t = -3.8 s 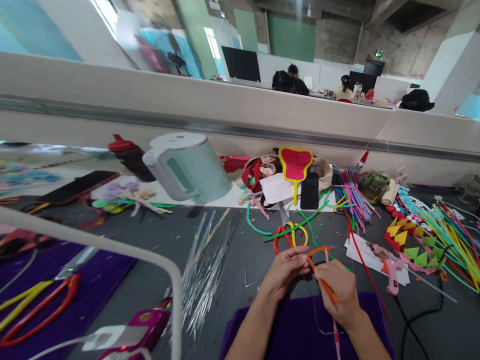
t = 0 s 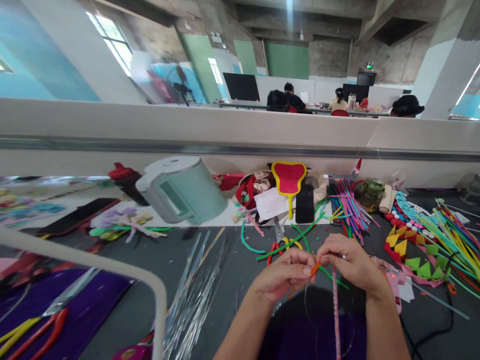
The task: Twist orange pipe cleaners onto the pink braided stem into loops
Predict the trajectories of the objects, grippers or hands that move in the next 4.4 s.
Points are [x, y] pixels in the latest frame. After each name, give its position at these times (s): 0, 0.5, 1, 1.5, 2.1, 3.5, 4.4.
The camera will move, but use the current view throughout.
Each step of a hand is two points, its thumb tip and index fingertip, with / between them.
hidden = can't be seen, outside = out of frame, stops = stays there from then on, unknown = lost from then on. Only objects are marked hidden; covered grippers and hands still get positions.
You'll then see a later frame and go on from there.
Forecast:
orange pipe cleaner: [314, 269] [312, 264] [310, 253] [316, 248] [295, 260] [322, 269] [311, 275]
pink braided stem with wire loop: [336, 311] [338, 311] [331, 307] [340, 308] [340, 310] [340, 314] [346, 313]
left hand: [310, 273]/[312, 279] [311, 273]/[305, 274] [306, 255]/[307, 264] [316, 250]/[320, 257] [312, 249]/[314, 254] [315, 255]/[313, 263] [319, 264]/[318, 273]
right hand: [318, 258]/[316, 267] [318, 255]/[316, 265] [320, 244]/[318, 251] [332, 238]/[329, 245] [327, 241]/[324, 248] [327, 243]/[326, 250] [330, 247]/[328, 257]

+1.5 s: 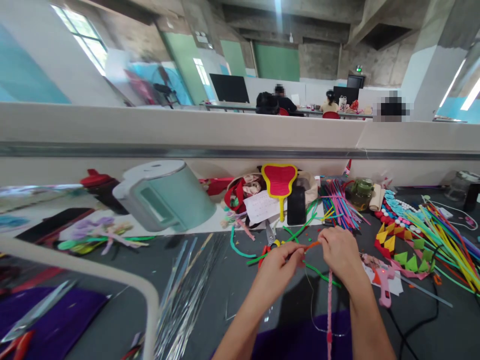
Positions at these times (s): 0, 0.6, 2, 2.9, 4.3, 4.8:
orange pipe cleaner: [306, 249] [284, 261] [312, 269] [300, 275] [305, 257] [307, 252]
left hand: [306, 250]/[310, 257] [301, 250]/[304, 255] [305, 256]/[303, 263] [308, 264]/[308, 272] [303, 260]/[295, 274] [311, 259]/[312, 263]
right hand: [322, 238]/[320, 245] [317, 241]/[314, 248] [316, 243]/[315, 250] [319, 246]/[317, 256] [315, 247]/[314, 257] [322, 241]/[319, 248]

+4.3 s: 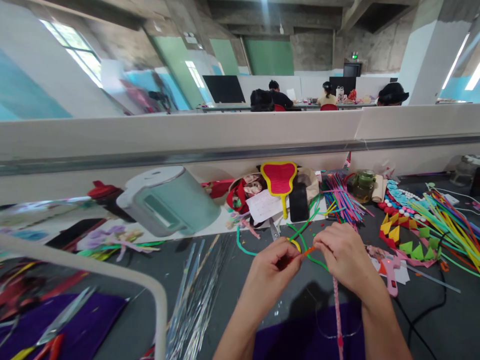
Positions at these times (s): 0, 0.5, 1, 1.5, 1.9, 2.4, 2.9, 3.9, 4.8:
orange pipe cleaner: [307, 253] [309, 248] [289, 270] [282, 269] [290, 275] [320, 274] [316, 268] [308, 267] [308, 266]
left hand: [304, 256]/[297, 270] [313, 254]/[314, 258] [300, 255]/[310, 258] [307, 253]/[307, 255] [309, 252]/[309, 261] [315, 254]/[309, 260] [309, 254]/[305, 264] [310, 269]/[314, 274] [307, 272]/[306, 279]
right hand: [317, 243]/[316, 252] [324, 236]/[321, 242] [322, 239]/[320, 245] [319, 240]/[319, 248] [321, 239]/[319, 247] [321, 238]/[320, 246] [320, 240]/[319, 247] [320, 245]/[318, 256] [314, 252]/[314, 262]

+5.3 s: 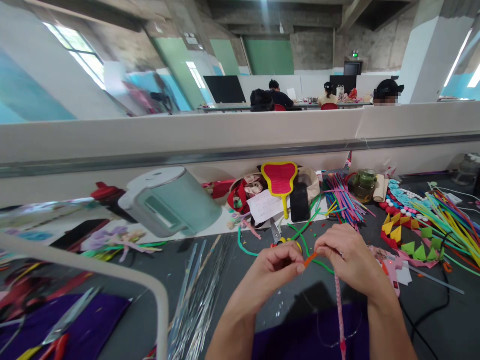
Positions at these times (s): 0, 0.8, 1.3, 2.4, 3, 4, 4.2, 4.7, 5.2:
orange pipe cleaner: [309, 260] [312, 250] [288, 271] [322, 273] [315, 256] [311, 272] [312, 270] [311, 267] [310, 253]
left hand: [307, 267]/[301, 274] [307, 256]/[312, 262] [299, 261]/[304, 265] [316, 255]/[310, 262] [313, 254]/[312, 265] [310, 263]/[320, 283] [307, 273]/[316, 290] [307, 275]/[307, 281] [307, 258]/[303, 270]
right hand: [318, 248]/[316, 257] [325, 238]/[323, 245] [321, 243]/[319, 253] [326, 238]/[324, 245] [327, 239]/[324, 246] [322, 247]/[321, 258] [322, 250]/[321, 261] [320, 249]/[319, 259] [321, 241]/[319, 250]

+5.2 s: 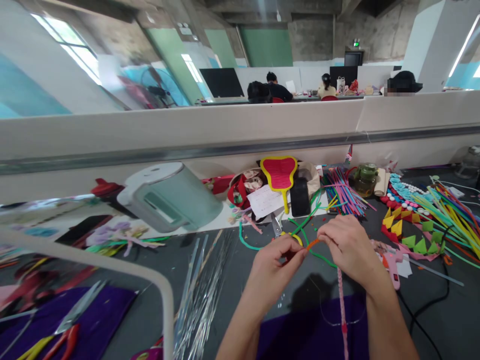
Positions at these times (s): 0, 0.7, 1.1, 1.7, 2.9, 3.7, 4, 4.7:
orange pipe cleaner: [310, 247] [312, 244] [281, 274] [285, 274] [321, 256] [315, 249] [312, 259] [314, 263]
left hand: [307, 252]/[303, 264] [308, 250]/[311, 261] [291, 257]/[301, 261] [308, 260]/[307, 262] [313, 247]/[310, 256] [314, 254]/[305, 263] [317, 262]/[313, 264] [313, 277]/[312, 283]
right hand: [320, 236]/[319, 244] [325, 231]/[324, 238] [317, 237]/[316, 246] [320, 234]/[319, 241] [326, 232]/[324, 238] [323, 236]/[321, 243] [324, 238]/[323, 248] [322, 242]/[321, 254]

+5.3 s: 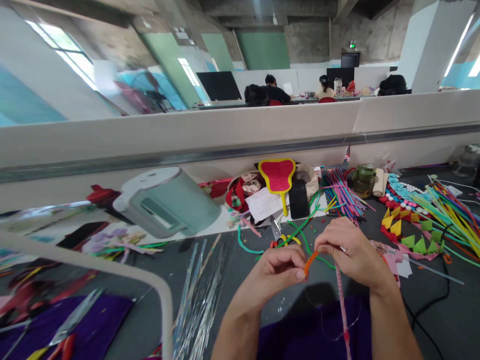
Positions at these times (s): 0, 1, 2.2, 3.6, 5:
orange pipe cleaner: [309, 263] [307, 242] [308, 234] [277, 233] [311, 269]
pink braided stem with wire loop: [342, 302] [334, 291] [329, 289] [322, 286] [360, 299]
left hand: [309, 274]/[306, 282] [305, 247]/[304, 253] [306, 239]/[309, 239] [280, 229]/[285, 227] [315, 260]/[322, 259]
right hand: [316, 246]/[317, 256] [323, 226]/[317, 229] [321, 225]/[318, 229] [326, 248]/[325, 250] [339, 240]/[335, 247]

